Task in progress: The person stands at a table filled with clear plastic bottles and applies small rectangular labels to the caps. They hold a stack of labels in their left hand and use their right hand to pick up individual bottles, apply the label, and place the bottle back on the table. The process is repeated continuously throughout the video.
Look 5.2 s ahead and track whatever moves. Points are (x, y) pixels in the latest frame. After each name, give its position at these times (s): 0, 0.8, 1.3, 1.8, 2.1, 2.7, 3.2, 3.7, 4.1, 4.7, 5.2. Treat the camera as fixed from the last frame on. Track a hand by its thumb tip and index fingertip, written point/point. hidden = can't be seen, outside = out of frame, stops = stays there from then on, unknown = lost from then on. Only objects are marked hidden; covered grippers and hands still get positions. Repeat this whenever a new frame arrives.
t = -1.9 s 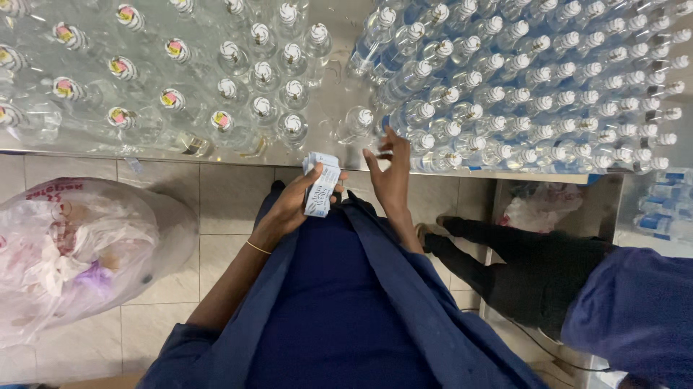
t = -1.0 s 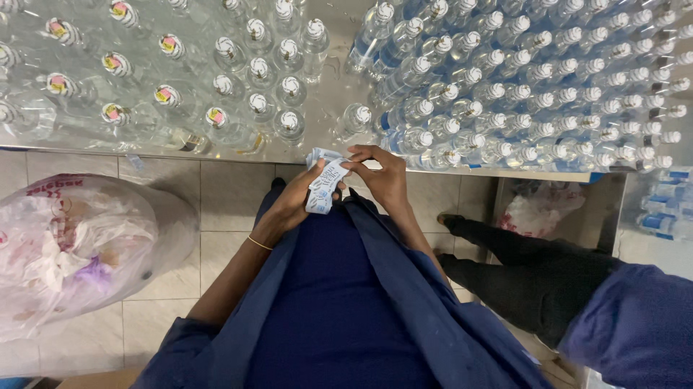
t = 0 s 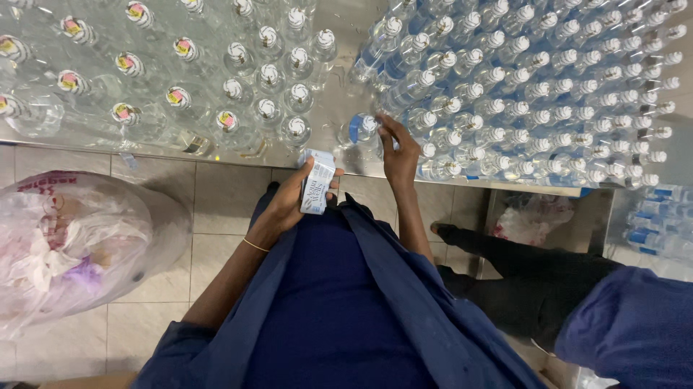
stack of blue and white labels: (317, 183) (305, 186) (293, 191) (291, 192) (293, 191) (295, 191) (292, 195) (318, 190) (328, 196) (324, 190) (312, 187)
blue sleeve label: (362, 129) (353, 130) (346, 132) (347, 133) (346, 132) (367, 88) hidden hidden hidden hidden hidden
blue sleeve label: hidden hidden hidden hidden hidden hidden hidden hidden (330, 203) (329, 190) (372, 137)
small clear bottle with white cap: (361, 129) (358, 128) (357, 128) (359, 128) (359, 127) (380, 78) (380, 71) stops
small clear bottle with white cap: (324, 46) (324, 46) (324, 46) (324, 46) (324, 46) (324, 46) (327, 62) (354, 124) stops
left hand: (315, 162)/(336, 167) (301, 167)/(324, 174) (287, 170)/(314, 177) (285, 174)/(310, 175) (287, 175)/(311, 175) (288, 176)/(315, 179) (284, 179)/(311, 180) (320, 174)/(340, 187) (337, 184)/(346, 196) (327, 174)/(342, 190) (312, 168)/(335, 177)
right hand: (383, 134)/(384, 120) (346, 145)/(382, 104) (330, 143)/(366, 116) (328, 144)/(355, 125) (330, 144)/(363, 122) (356, 85)/(395, 66) (305, 78)/(334, 36) (355, 164)/(383, 142) (338, 196)/(344, 181) (341, 185)/(346, 165) (384, 129)/(386, 118)

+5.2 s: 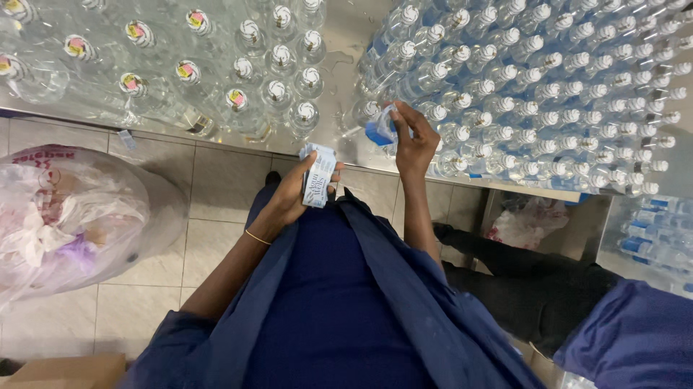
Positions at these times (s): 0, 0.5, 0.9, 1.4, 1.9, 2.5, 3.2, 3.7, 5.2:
stack of blue and white labels: (317, 175) (314, 175) (315, 177) (313, 176) (316, 175) (316, 172) (313, 173) (305, 175) (335, 148)
blue sleeve label: (381, 128) (390, 109) (383, 105) (379, 109) (369, 115) (367, 108) (360, 114) (348, 120) (354, 113)
left hand: (318, 156)/(340, 166) (312, 157)/(332, 162) (315, 158)/(334, 164) (312, 158)/(332, 163) (315, 158)/(334, 161) (315, 156)/(334, 159) (314, 157)/(332, 160) (303, 158)/(323, 159) (338, 133)/(359, 150)
right hand: (394, 120)/(397, 109) (399, 110)/(402, 96) (400, 104)/(405, 86) (394, 108)/(396, 91) (388, 115)/(394, 99) (371, 137)/(407, 94) (349, 132)/(385, 85) (340, 129)/(355, 105) outside

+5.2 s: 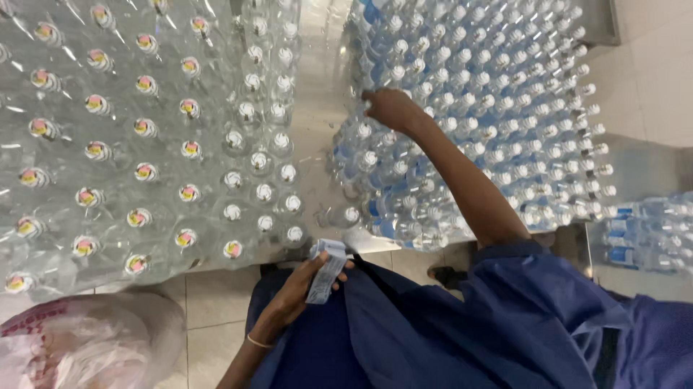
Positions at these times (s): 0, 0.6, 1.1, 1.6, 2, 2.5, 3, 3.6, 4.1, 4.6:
stack of blue and white labels: (326, 271) (329, 245) (330, 237) (333, 235) (324, 245) (328, 237) (325, 246) stops
small clear bottle with white cap: (357, 121) outside outside outside hidden hidden hidden hidden hidden hidden
small clear bottle with white cap: hidden (349, 119) (349, 119) (336, 101) outside outside outside hidden hidden hidden
small clear bottle with white cap: hidden (352, 149) (352, 149) (352, 149) (352, 149) (344, 152) (329, 82) hidden hidden hidden
small clear bottle with white cap: hidden (371, 122) (371, 122) (371, 122) (371, 122) (371, 122) (371, 122) (365, 127) (346, 87) hidden
left hand: (325, 260)/(347, 262) (321, 235)/(340, 231) (323, 223)/(342, 220) (326, 224)/(345, 220) (315, 235)/(335, 228) (321, 226)/(341, 222) (319, 235)/(338, 230) (320, 235)/(340, 232) (320, 238)/(337, 231) (317, 239)/(333, 229)
right hand: (364, 119)/(363, 105) outside (334, 10)/(331, 7) (337, 105)/(334, 96) outside (364, 171)/(344, 154) (336, 79)/(331, 71) (380, 148)/(365, 131) (354, 96)/(349, 92) (352, 111)/(339, 98)

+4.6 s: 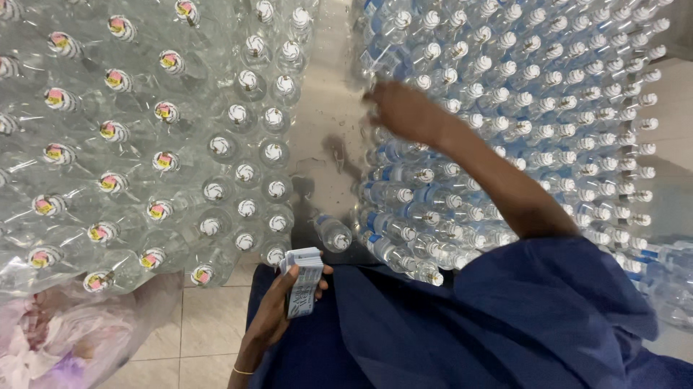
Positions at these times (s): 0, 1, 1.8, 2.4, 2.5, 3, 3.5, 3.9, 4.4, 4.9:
stack of blue and white labels: (303, 281) (302, 288) (306, 287) (295, 292) (296, 292) (304, 290) (303, 298) (308, 295) (313, 286) (306, 288)
small clear bottle with white cap: (332, 232) (374, 79) hidden hidden hidden hidden hidden hidden hidden hidden
small clear bottle with white cap: (390, 194) (390, 194) (377, 188) (379, 109) (376, 116) hidden hidden hidden hidden hidden
small clear bottle with white cap: (392, 227) (392, 227) (392, 227) (392, 227) (392, 227) (383, 220) (381, 136) hidden hidden hidden
small clear bottle with white cap: (396, 253) (396, 253) (396, 253) (396, 253) (396, 253) (396, 253) (396, 253) (384, 251) (337, 241) (336, 201)
left hand: (297, 272)/(319, 259) (294, 277)/(321, 265) (298, 276)/(326, 268) (288, 281)/(314, 269) (289, 281)/(315, 269) (298, 279)/(326, 271) (296, 285)/(328, 279) (303, 280)/(334, 277) (310, 261)/(339, 270) (302, 268)/(335, 281)
right hand: (372, 133)/(362, 113) (385, 80)/(377, 65) (386, 196)/(386, 184) (417, 117)/(385, 105) (402, 152)/(382, 139) (390, 236)/(388, 220) (390, 149)/(394, 134) (408, 280)/(394, 256) (351, 274)/(336, 245) (319, 214)/(327, 178)

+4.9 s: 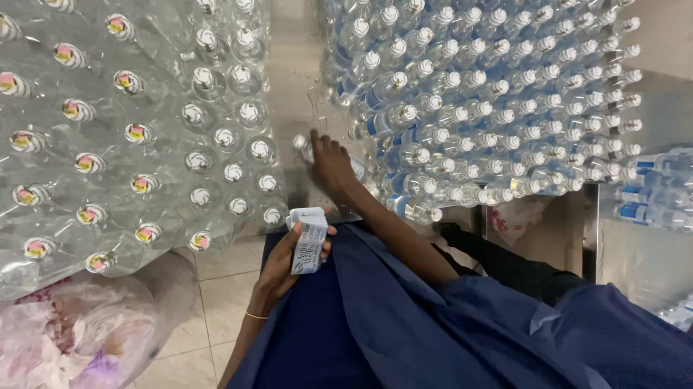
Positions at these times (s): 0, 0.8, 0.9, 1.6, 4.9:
stack of blue and white labels: (309, 240) (314, 244) (311, 245) (301, 251) (231, 266)
small clear bottle with white cap: (325, 157) (359, 104) (360, 100) (360, 73) hidden
left hand: (300, 220)/(336, 230) (310, 229)/(335, 224) (307, 232)/(333, 224) (294, 237)/(320, 225) (207, 268)/(240, 242)
right hand: (311, 174)/(312, 136) (339, 112)/(367, 86) (343, 108)/(376, 84) (310, 53)/(327, 19) outside

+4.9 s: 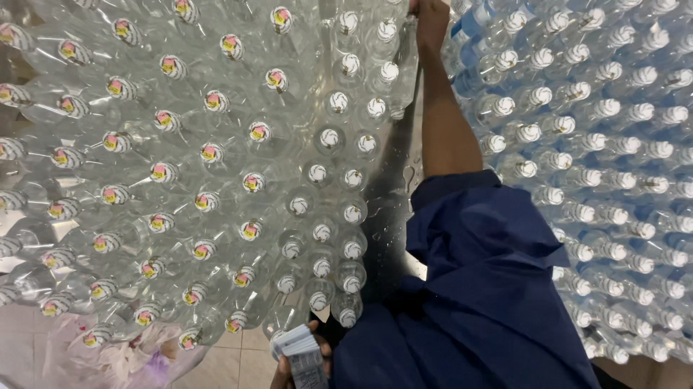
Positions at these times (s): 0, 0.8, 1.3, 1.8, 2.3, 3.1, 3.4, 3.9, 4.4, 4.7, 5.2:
stack of blue and white labels: (303, 359) (313, 365) (313, 362) (313, 361) (315, 375) (319, 377) (325, 358) (334, 357) (332, 355) (335, 358) (337, 342)
small clear bottle with white cap: hidden (420, 35) (411, 37) (418, 69) (428, 122) (426, 172) (421, 178) (419, 216) (430, 234) (411, 248) (411, 255)
small clear bottle with white cap: hidden hidden hidden (402, 31) (421, 48) (420, 124) (422, 136) (422, 171) (437, 192) (416, 210) (416, 211)
small clear bottle with white cap: hidden hidden hidden hidden (409, 83) (391, 144) (390, 147) (390, 181) (402, 198) (382, 218) (383, 224)
small clear bottle with white cap: hidden hidden hidden hidden (369, 117) (369, 117) (369, 117) (391, 148) (414, 168) (395, 184) (397, 182)
small clear bottle with white cap: hidden hidden hidden hidden hidden (373, 177) (368, 178) (370, 213) (361, 240) (351, 226) (350, 223)
left hand: (282, 360)/(314, 328) (294, 370)/(331, 337) (298, 363)/(330, 334) (297, 364)/(331, 333) (299, 377)/(332, 343) (308, 381)/(336, 346) (321, 361)/(339, 337) (331, 363)/(353, 346) (327, 359)/(346, 336) (324, 360)/(352, 338) (337, 358)/(348, 337)
right hand: outside/(409, 5) (402, 51)/(424, 20) unknown

